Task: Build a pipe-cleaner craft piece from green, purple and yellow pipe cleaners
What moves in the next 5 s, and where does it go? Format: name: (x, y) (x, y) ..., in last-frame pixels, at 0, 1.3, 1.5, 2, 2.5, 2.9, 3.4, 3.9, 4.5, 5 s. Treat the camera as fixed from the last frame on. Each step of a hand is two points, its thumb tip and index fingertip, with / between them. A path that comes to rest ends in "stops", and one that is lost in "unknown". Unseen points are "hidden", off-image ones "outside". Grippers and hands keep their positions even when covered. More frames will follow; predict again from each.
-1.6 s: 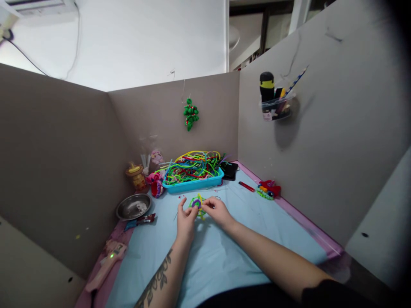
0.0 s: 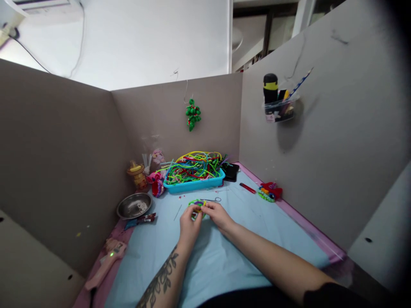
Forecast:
left hand: (203, 212)/(202, 210) (202, 211)/(197, 207) (200, 210)/(196, 207) (196, 208)/(192, 205) (196, 209)/(194, 207) (196, 210)/(194, 207) (197, 210)/(195, 208) (197, 209)/(194, 206) (198, 208)/(194, 205) (194, 206)/(190, 204)
right hand: (201, 207)/(204, 213) (203, 211)/(203, 210) (203, 215)/(203, 214) (217, 194)/(216, 193) (210, 205)/(206, 205) (206, 203)/(206, 203) (203, 207)/(205, 204) (201, 210)/(201, 209) (203, 207)/(205, 200) (194, 248)/(197, 246)

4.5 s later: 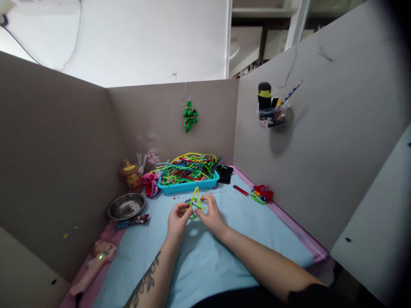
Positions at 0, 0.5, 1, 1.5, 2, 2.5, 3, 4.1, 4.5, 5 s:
left hand: (193, 209)/(188, 206) (189, 207)/(184, 205) (192, 210)/(188, 207) (197, 214)/(194, 210) (195, 214)/(193, 210) (197, 215)/(194, 210) (190, 209)/(187, 206) (195, 213)/(196, 212) (193, 209)/(187, 203) (194, 210)/(186, 205)
right hand: (198, 208)/(200, 201) (188, 249)/(191, 247) (205, 204)/(200, 202) (200, 207)/(197, 206) (199, 210)/(196, 206) (200, 208)/(199, 208) (204, 204)/(203, 206) (199, 205)/(203, 211) (197, 208)/(199, 212) (197, 210)/(197, 213)

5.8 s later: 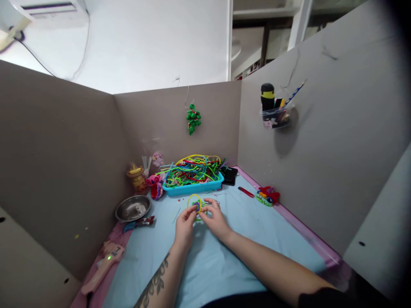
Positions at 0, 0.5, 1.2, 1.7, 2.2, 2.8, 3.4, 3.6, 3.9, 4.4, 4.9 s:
green, purple and yellow pipe-cleaner craft piece: (196, 207) (196, 208) (200, 214) (199, 209) (198, 212) (199, 211) (204, 217) (203, 217) (200, 217) (201, 216) (200, 212)
right hand: (201, 213)/(201, 215) (205, 209)/(204, 207) (202, 211)/(203, 215) (204, 206)/(203, 209) (202, 209)/(200, 215) (208, 203)/(206, 204) (202, 214)/(201, 213) (206, 208)/(206, 208) (218, 195)/(217, 193) (204, 212)/(201, 212) (202, 220)/(199, 203)

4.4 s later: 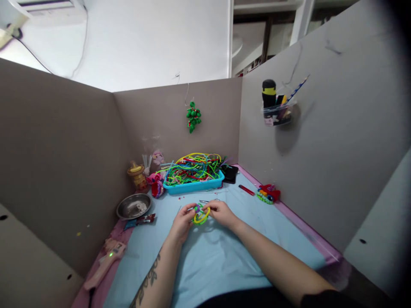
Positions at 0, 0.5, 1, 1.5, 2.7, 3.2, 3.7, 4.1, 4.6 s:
left hand: (197, 211)/(196, 205) (196, 209)/(194, 204) (198, 209)/(196, 203) (198, 209)/(196, 203) (197, 209)/(195, 203) (196, 209)/(194, 203) (192, 207)/(190, 202) (197, 209)/(196, 204) (204, 215)/(200, 206)
right hand: (205, 210)/(201, 210) (203, 218)/(200, 201) (202, 213)/(202, 199) (199, 217)/(203, 199) (200, 214)/(199, 199) (205, 210)/(206, 211) (202, 250)/(197, 240) (204, 211)/(201, 210) (206, 208)/(204, 208)

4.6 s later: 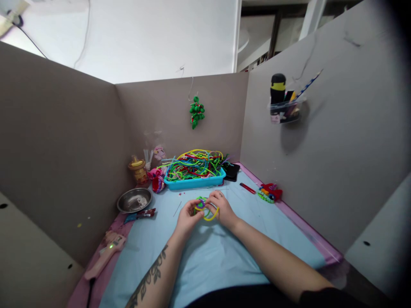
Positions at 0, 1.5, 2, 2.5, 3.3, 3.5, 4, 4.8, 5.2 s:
green, purple and yellow pipe-cleaner craft piece: (203, 206) (193, 203) (200, 205) (201, 204) (200, 199) (199, 199) (203, 204) (199, 206) (203, 205)
left hand: (205, 212)/(201, 203) (195, 204)/(190, 198) (201, 208)/(197, 200) (205, 210)/(200, 203) (200, 206)/(195, 195) (200, 206)/(196, 196) (203, 210)/(201, 201) stops
right hand: (207, 205)/(205, 204) (221, 196)/(218, 195) (205, 207)/(201, 204) (204, 202)/(206, 206) (204, 203)/(204, 204) (202, 205)/(202, 206) (215, 198)/(212, 189) (217, 196)/(212, 193) (213, 198)/(212, 198)

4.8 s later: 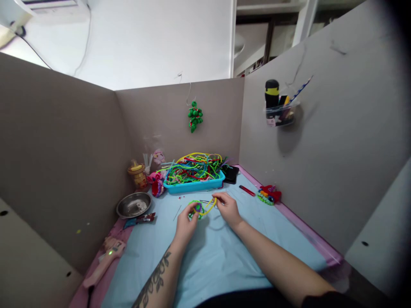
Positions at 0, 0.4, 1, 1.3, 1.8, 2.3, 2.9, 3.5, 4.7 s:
right hand: (216, 199)/(212, 196) (213, 201)/(212, 202) (208, 206)/(208, 205) (211, 203)/(211, 202) (208, 211)/(204, 204) (208, 213)/(204, 200) (205, 211)/(200, 209) (207, 210)/(203, 212) (205, 208)/(204, 205)

